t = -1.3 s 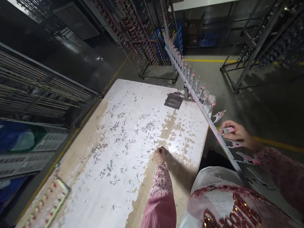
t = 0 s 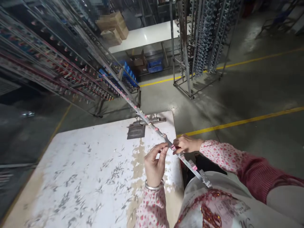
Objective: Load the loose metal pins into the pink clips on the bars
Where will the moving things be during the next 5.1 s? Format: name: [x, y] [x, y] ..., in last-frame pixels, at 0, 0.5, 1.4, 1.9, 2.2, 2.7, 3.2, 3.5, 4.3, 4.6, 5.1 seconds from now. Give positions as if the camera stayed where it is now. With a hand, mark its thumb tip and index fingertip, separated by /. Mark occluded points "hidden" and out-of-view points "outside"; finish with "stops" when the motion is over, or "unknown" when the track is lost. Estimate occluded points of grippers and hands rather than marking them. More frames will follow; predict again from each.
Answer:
grey bar with pink and white clips: [147, 121] [146, 122] [143, 131] [150, 123] [153, 123] [152, 123] [145, 131] [140, 134] [145, 127] [148, 126] [151, 125]
small metal pin: hidden hidden [139, 185] [174, 159] [181, 157] [181, 159] hidden hidden hidden hidden hidden
small metal pin: hidden hidden hidden hidden hidden hidden hidden hidden [157, 193] [173, 184] [191, 174]
left hand: [166, 149]/[167, 146] [164, 155]/[164, 150] [137, 184]/[139, 185] [171, 162]/[172, 160] [177, 160]/[178, 158] [177, 163]/[179, 161] [147, 181]/[147, 182] [142, 191]/[143, 195] [155, 203]/[153, 194] [169, 191]/[171, 188] [186, 179]/[191, 175]
right hand: [173, 155]/[177, 151] [178, 152]/[178, 151] [185, 163]/[180, 155] [182, 166]/[181, 156] [182, 167]/[181, 157] [180, 167]/[179, 158] [196, 175]/[189, 167] [184, 195]/[180, 182] [177, 194]/[177, 180] [184, 186]/[183, 174] [186, 181]/[187, 170]

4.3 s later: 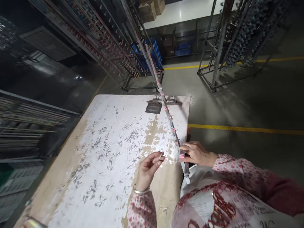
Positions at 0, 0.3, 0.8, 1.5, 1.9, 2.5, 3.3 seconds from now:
grey bar with pink and white clips: [163, 100] [167, 100] [169, 100] [162, 105] [164, 106] [175, 100] [180, 97]
small metal pin: [162, 155] [179, 151] [198, 147] hidden hidden hidden hidden
small metal pin: hidden hidden hidden hidden hidden [182, 151] [227, 143]
left hand: [160, 161]/[159, 155] [174, 154]/[176, 152] [192, 149]/[198, 147] [149, 159]/[149, 162] [152, 159]/[152, 161] [180, 152]/[179, 151] [221, 144]/[225, 144]
right hand: [179, 162]/[181, 152] [186, 158]/[188, 150] [190, 155]/[192, 148] [194, 179]/[190, 167] [194, 177]/[190, 165] [207, 158]/[208, 153] [212, 153]/[210, 144]

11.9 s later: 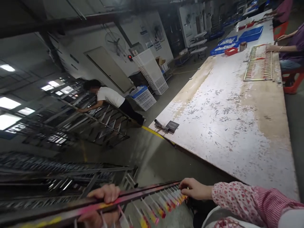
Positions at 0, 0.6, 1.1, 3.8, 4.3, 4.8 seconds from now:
bar with pink and yellow clips: hidden [117, 123] [143, 107] hidden hidden [159, 116]
right hand: [183, 192]/[179, 191] [165, 164]/[165, 164] [170, 133]/[171, 135] [233, 119]/[239, 119] [199, 130]/[201, 129] [192, 129]/[192, 129]

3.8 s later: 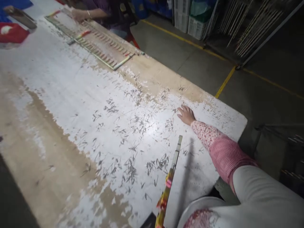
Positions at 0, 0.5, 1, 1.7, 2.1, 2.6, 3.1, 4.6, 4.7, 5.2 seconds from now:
small metal pin: hidden hidden [176, 180] [145, 226] [125, 197] [143, 190] [140, 190] hidden hidden hidden
right hand: [177, 116]/[177, 110] [181, 167]/[178, 163] [177, 182]/[175, 181] outside/[152, 214] [124, 202]/[131, 189] [145, 192]/[146, 186] [143, 192]/[142, 188] [143, 210]/[149, 192] [142, 210]/[149, 193] [153, 202]/[157, 186]

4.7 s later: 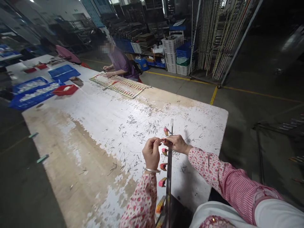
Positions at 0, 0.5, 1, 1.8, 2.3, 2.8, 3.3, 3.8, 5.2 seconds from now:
bar with pink and yellow clips: [167, 204] [172, 214] outside [171, 211] [171, 203] [171, 200] [172, 204] [167, 211] [172, 211]
small metal pin: hidden hidden hidden [180, 153] [179, 137] [172, 136] [172, 138] hidden hidden
right hand: [164, 145]/[166, 145] [169, 147]/[170, 143] [188, 169]/[187, 166] [182, 155]/[180, 155] [180, 137]/[181, 137] [173, 135]/[174, 137] [173, 137]/[172, 137] [181, 156]/[180, 154] [179, 146]/[179, 147]

